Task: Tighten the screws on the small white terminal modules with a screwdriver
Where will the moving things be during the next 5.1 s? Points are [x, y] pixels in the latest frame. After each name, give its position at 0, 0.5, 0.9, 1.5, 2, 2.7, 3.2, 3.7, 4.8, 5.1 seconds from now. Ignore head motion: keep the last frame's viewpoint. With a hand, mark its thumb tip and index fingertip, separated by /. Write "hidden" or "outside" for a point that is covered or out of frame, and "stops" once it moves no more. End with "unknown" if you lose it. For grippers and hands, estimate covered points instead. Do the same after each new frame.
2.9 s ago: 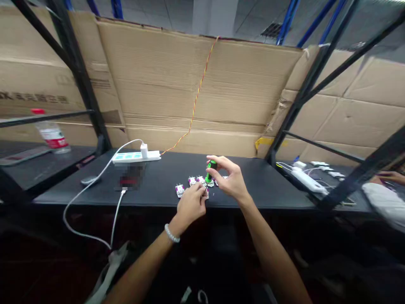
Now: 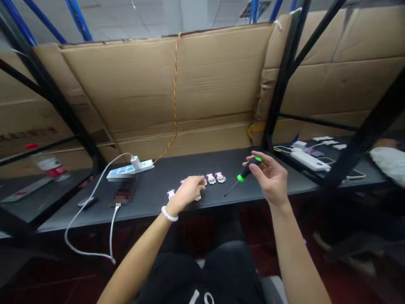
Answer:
green and black screwdriver: [244, 175] [240, 176] [239, 177] [237, 177] [227, 179] [214, 180] [208, 179] [196, 178] [193, 179] [192, 179]
left hand: [203, 188]/[204, 190] [196, 189]/[199, 193] [197, 192]/[200, 197] [199, 195]/[200, 199] [199, 200]/[201, 202] stops
right hand: [250, 165]/[252, 154] [244, 167]/[245, 156] [244, 168]/[245, 156] [240, 169]/[241, 157] [229, 173]/[230, 161] [220, 175]/[222, 160] [209, 173]/[210, 159] [193, 173]/[191, 159] [190, 174]/[186, 160] [191, 171]/[184, 158]

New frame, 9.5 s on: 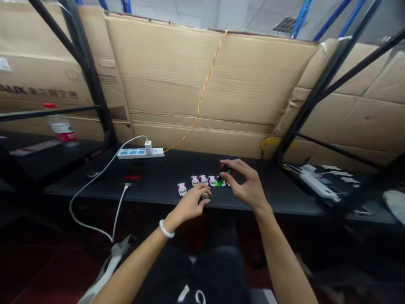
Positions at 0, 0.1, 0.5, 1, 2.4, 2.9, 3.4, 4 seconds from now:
green and black screwdriver: [220, 180] [220, 179] [245, 182] [246, 189] [255, 189] [255, 189] [267, 197] hidden
white and pink terminal module: [206, 196] [205, 195] [187, 169] [186, 172] stops
left hand: [207, 200]/[212, 200] [208, 201]/[213, 200] [190, 176]/[195, 166] [186, 175]/[189, 171] [190, 192]/[191, 192] [188, 190]/[190, 194] [191, 189]/[192, 193] [207, 202]/[204, 203]
right hand: [223, 174]/[218, 163] [223, 174]/[219, 164] [256, 178]/[261, 166] [254, 185]/[258, 173] [266, 186]/[272, 174] [265, 186]/[270, 175] [281, 189]/[272, 172] [211, 205]/[207, 206]

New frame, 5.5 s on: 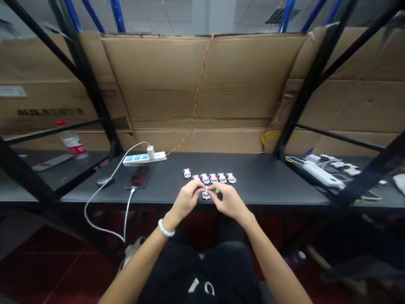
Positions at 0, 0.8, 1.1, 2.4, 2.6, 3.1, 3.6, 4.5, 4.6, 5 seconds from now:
green and black screwdriver: [218, 192] [215, 196] [216, 196] [232, 180] [226, 179] [224, 177] [219, 175] [207, 173] stops
left hand: [203, 189]/[205, 192] [204, 194]/[207, 193] [204, 195]/[207, 194] stops
right hand: [210, 193]/[207, 194] [209, 196]/[207, 197] [210, 197]/[207, 198] [237, 175]/[241, 162] [230, 174]/[234, 163] [228, 172]/[232, 160] [220, 169]/[223, 153] [206, 167]/[202, 152] [205, 168]/[201, 153] [206, 168]/[202, 156]

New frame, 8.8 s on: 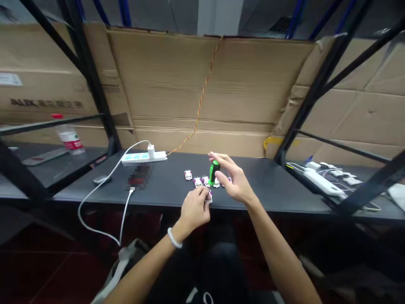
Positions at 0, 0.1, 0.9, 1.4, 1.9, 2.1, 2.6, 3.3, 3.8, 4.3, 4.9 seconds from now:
green and black screwdriver: [213, 178] [213, 179] [215, 178] [214, 179] [216, 177] [214, 177] [214, 179] [214, 179] [218, 179] [222, 178] [254, 188]
left hand: [206, 201]/[209, 199] [206, 201]/[209, 200] [205, 202]/[209, 200] [206, 201]/[209, 200] [206, 201]/[209, 199] [206, 201]/[209, 200] [206, 201]/[210, 198] [206, 201]/[210, 198] [206, 201]/[210, 198] [205, 201]/[210, 198] [190, 188]/[193, 186]
right hand: [213, 172]/[208, 155] [212, 172]/[208, 158] [212, 173]/[209, 157] [215, 173]/[208, 156] [214, 171]/[211, 162] [215, 172]/[209, 158] [215, 173]/[209, 156] [215, 171]/[209, 162] [209, 170]/[217, 170] [218, 166]/[226, 166] [259, 174]/[264, 177]

